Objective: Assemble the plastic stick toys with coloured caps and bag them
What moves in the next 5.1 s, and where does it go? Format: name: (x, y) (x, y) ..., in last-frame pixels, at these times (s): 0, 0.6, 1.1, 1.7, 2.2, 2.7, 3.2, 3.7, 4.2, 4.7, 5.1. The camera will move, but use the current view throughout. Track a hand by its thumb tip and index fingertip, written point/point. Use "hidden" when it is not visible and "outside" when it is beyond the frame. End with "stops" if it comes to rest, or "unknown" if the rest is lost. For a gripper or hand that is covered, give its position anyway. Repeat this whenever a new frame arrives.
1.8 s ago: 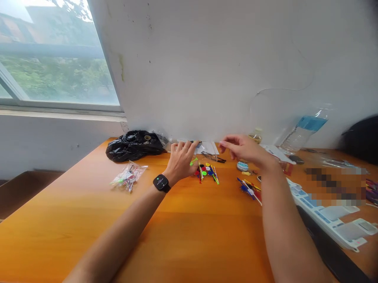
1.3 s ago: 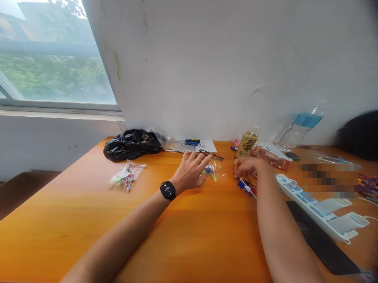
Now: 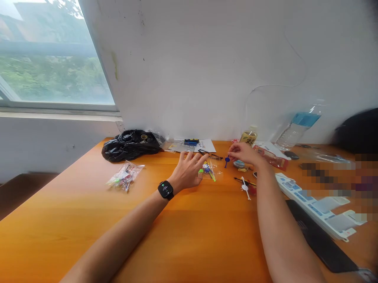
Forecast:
clear zip bag: (210, 170) (209, 170) (202, 161) (197, 157) (196, 156) (195, 154) (191, 152) (195, 161) stops
blue stick toy with cap: (227, 160) (230, 156) (229, 143) (209, 154) (202, 153) (197, 151) (189, 154) (192, 160) (192, 160) (195, 164) (195, 164)
left hand: (202, 171)/(208, 155) (202, 171)/(208, 155) (198, 165)/(201, 149) (196, 161)/(195, 144) (196, 161)/(195, 142) (196, 160)/(194, 141) (197, 155)/(189, 138) (205, 168)/(204, 158) (202, 162)/(199, 159) (205, 172)/(203, 163) (206, 173)/(204, 163)
right hand: (225, 154)/(229, 154) (227, 162)/(230, 159) (225, 147)/(226, 140) (211, 155)/(211, 155) (205, 152)/(203, 154) (202, 146)/(200, 146) (200, 146)/(200, 147) (208, 141)/(204, 142) (242, 177)/(244, 175) (241, 182)/(241, 179) (239, 184)/(237, 180)

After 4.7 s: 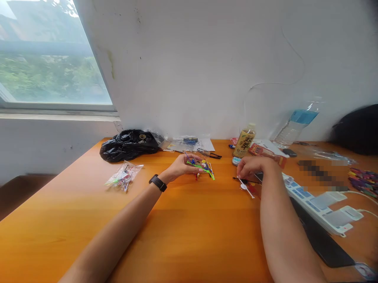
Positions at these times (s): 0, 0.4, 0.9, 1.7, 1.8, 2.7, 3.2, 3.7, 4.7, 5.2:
black stick toy with cap: (245, 182) (245, 182) (245, 181) (231, 141) (229, 130) (210, 143) (209, 163) (206, 165) (202, 166) (201, 166)
white stick toy with cap: (244, 186) (244, 186) (244, 186) (244, 186) (244, 186) (244, 186) (244, 186) (244, 186) (243, 185) (227, 153)
right hand: (240, 180)/(240, 178) (238, 183)/(236, 179) (241, 175)/(243, 171) (237, 133)/(238, 132) (239, 124)/(240, 123) (216, 136)/(214, 139) (217, 152)/(212, 155) (210, 150)/(210, 152) (239, 189)/(238, 184) (225, 151)/(225, 153)

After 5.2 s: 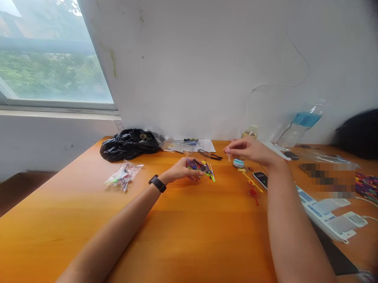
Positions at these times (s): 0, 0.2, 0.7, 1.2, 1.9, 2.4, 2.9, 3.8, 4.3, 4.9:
white stick toy with cap: (229, 155) (227, 132) (204, 152) (210, 164) (209, 167) stops
yellow stick toy with cap: (251, 182) (251, 182) (251, 182) (251, 182) (251, 182) (251, 182) (238, 176) (203, 159) stops
red stick toy with cap: (253, 193) (253, 193) (253, 193) (253, 193) (253, 193) (253, 193) (253, 193) (253, 193) (253, 193) (250, 184)
right hand: (226, 153)/(226, 155) (233, 130)/(230, 128) (205, 147)/(201, 147) (207, 159)/(212, 165) (214, 148)/(215, 151) (246, 179)/(249, 176) unknown

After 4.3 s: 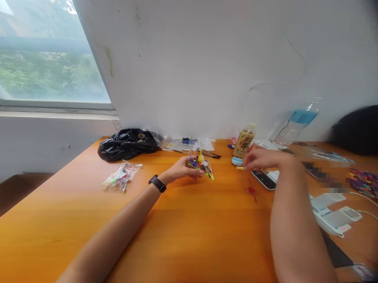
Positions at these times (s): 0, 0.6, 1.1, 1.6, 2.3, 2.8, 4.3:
clear zip bag: (197, 164) (197, 165) (198, 166) (199, 166) (199, 167) (194, 160) (185, 158)
white stick toy with cap: (206, 164) (206, 166) (207, 168) (207, 169) (207, 170) hidden (192, 164)
yellow stick toy with cap: (201, 158) (202, 159) (203, 163) (202, 164) (200, 160) (198, 157) (185, 160)
red stick toy with cap: (251, 191) (248, 182) (219, 134) (205, 154) (202, 163) (193, 156) (179, 160)
left hand: (206, 173)/(204, 165) (206, 175)/(206, 166) (207, 178)/(207, 169) (206, 178)/(207, 168) (206, 179)/(208, 170) (203, 165)/(203, 162) (179, 141)/(180, 137)
right hand: (242, 169)/(246, 166) (242, 175)/(241, 172) (225, 125)/(229, 124) (205, 144)/(206, 144) (202, 152)/(202, 154) (205, 147)/(204, 149) (195, 143)/(195, 141)

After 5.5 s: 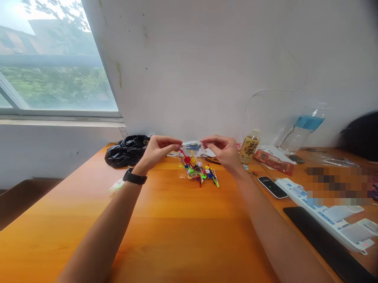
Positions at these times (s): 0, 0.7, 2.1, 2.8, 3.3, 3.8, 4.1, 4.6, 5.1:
clear zip bag: (191, 160) (189, 161) (191, 165) (146, 181) (148, 182) (142, 178) stops
red stick toy with cap: (187, 160) (185, 157) (184, 163) (143, 175) hidden hidden hidden hidden hidden
left hand: (182, 145)/(183, 144) (181, 144)/(180, 144) (190, 148)/(189, 152) (152, 168)/(148, 171) (160, 179)/(165, 164) (167, 171)/(169, 160) (178, 184)/(182, 168) (189, 192)/(196, 176) (189, 192)/(197, 182)
right hand: (205, 142)/(202, 143) (202, 143)/(201, 143) (196, 151)/(195, 153) (206, 147)/(198, 147) (228, 144)/(220, 139) (227, 150)/(222, 151) (222, 141)/(218, 137) (225, 173)/(219, 177) (210, 179)/(219, 189)

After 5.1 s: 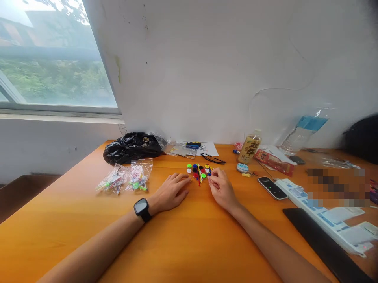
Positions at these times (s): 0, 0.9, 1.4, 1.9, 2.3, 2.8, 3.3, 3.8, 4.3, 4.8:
black plastic stick: (200, 176) (201, 176) (201, 176) (200, 177) (187, 194) (191, 198) (191, 198) (190, 199) (194, 209) (195, 212)
black round cap: (201, 167) (201, 167) (201, 167) (201, 167) (201, 167) (199, 166) (197, 165) (195, 164) (195, 193) (194, 197)
left hand: (188, 191)/(196, 181) (187, 191)/(196, 175) (187, 190)/(196, 177) (187, 190)/(194, 176) (190, 194)/(192, 185) (192, 199)/(192, 202) (190, 200)/(192, 202) (187, 199)/(193, 201) (189, 215)/(196, 217) (189, 212)/(190, 215)
right hand: (210, 178)/(218, 189) (200, 183)/(201, 184) (201, 181)/(202, 185) (203, 179)/(204, 183) (197, 198)/(201, 200) (197, 170)/(198, 170) (193, 171)/(197, 172) (194, 164)/(196, 166) (196, 193)/(198, 194) (196, 195)/(197, 197)

